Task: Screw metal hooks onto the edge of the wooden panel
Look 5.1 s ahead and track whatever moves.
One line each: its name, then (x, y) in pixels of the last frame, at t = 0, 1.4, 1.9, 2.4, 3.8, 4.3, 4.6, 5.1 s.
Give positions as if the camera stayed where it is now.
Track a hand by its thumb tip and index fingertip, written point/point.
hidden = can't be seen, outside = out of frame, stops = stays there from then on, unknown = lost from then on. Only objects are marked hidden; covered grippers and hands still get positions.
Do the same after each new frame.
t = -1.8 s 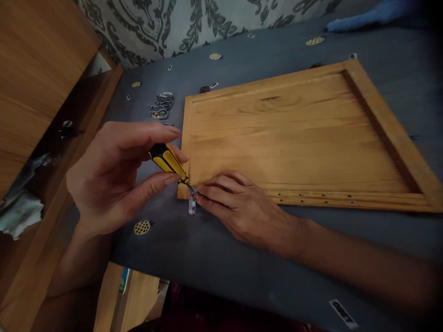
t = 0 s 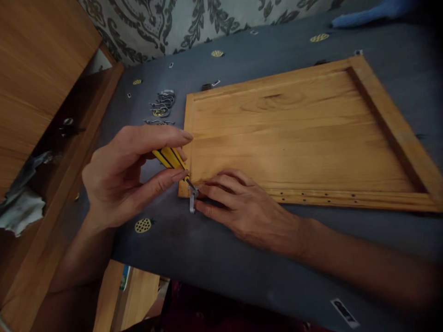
yellow and black screwdriver: (175, 164) (176, 161) (172, 162) (154, 154) (155, 149) (227, 124) (241, 115) (241, 115)
left hand: (187, 176)/(191, 136) (191, 176)/(197, 130) (185, 176)/(194, 132) (169, 163)/(148, 109) (174, 157)/(155, 106) (217, 109)/(215, 108) (190, 98)/(189, 92) (162, 165)/(161, 153)

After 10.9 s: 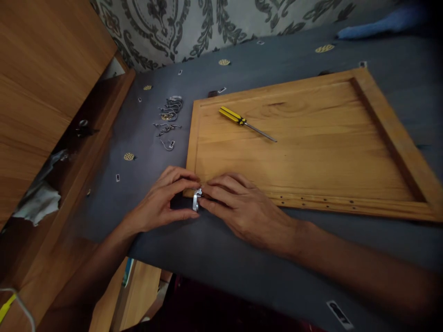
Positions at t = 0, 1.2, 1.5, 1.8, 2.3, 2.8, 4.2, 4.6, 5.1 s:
yellow and black screwdriver: (244, 123) (244, 123) (244, 123) (244, 123) (244, 123) (242, 116) (179, 158) stops
left hand: (200, 216)/(203, 187) (199, 215)/(204, 187) (199, 216)/(204, 187) (198, 218)/(202, 185) (204, 133)/(212, 121) (222, 119)/(226, 118) (181, 150)/(190, 136) (186, 170)/(181, 127) (185, 172)/(190, 128)

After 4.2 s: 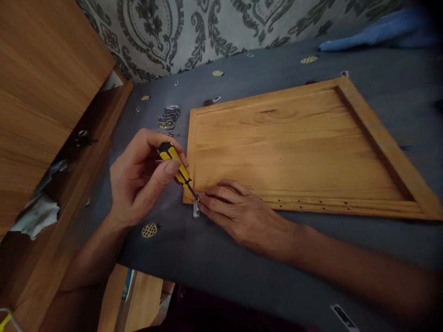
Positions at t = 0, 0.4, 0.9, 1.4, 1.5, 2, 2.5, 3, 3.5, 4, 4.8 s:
yellow and black screwdriver: (179, 170) (181, 171) (181, 171) (180, 172) (180, 172) (178, 173) (178, 173) (177, 172) (176, 170) (169, 169) (175, 173)
left hand: (181, 161)/(188, 147) (186, 179)/(180, 140) (185, 181)/(188, 141) (185, 179)/(189, 140) (187, 181)/(189, 142) (186, 181)/(186, 141) (185, 178)/(182, 141) (186, 179)/(180, 140) (185, 180)/(177, 137) (176, 171)/(172, 136) (178, 178)/(178, 144)

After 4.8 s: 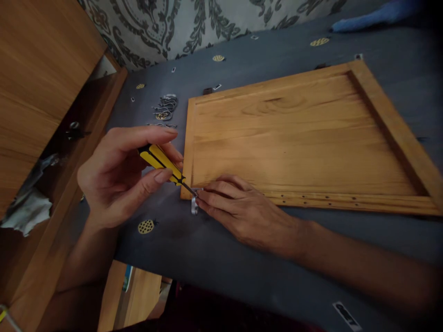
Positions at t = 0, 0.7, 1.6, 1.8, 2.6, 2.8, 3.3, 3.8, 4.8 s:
yellow and black screwdriver: (168, 167) (168, 163) (170, 165) (168, 161) (165, 165) (164, 164) (163, 167) (159, 164) (164, 164)
left hand: (174, 173)/(171, 132) (180, 174)/(163, 124) (181, 176)/(170, 128) (177, 170)/(168, 124) (181, 168)/(173, 125) (173, 167)/(172, 127) (172, 170)/(174, 132) (168, 168)/(173, 131) (174, 174)/(179, 127)

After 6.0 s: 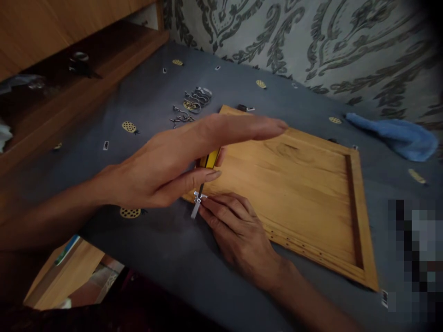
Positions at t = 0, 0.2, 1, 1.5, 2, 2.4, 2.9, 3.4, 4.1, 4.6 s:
yellow and black screwdriver: (209, 163) (211, 167) (211, 163) (220, 177) (221, 171) (225, 172) (229, 176) (235, 163) (242, 180) (238, 189)
left hand: (219, 170)/(269, 127) (220, 176)/(267, 138) (217, 174)/(256, 116) (235, 193)/(275, 145) (227, 191)/(259, 146) (222, 190)/(265, 142) (220, 195)/(276, 142) (219, 182)/(271, 114) (238, 185)/(249, 174) (194, 224)/(203, 188)

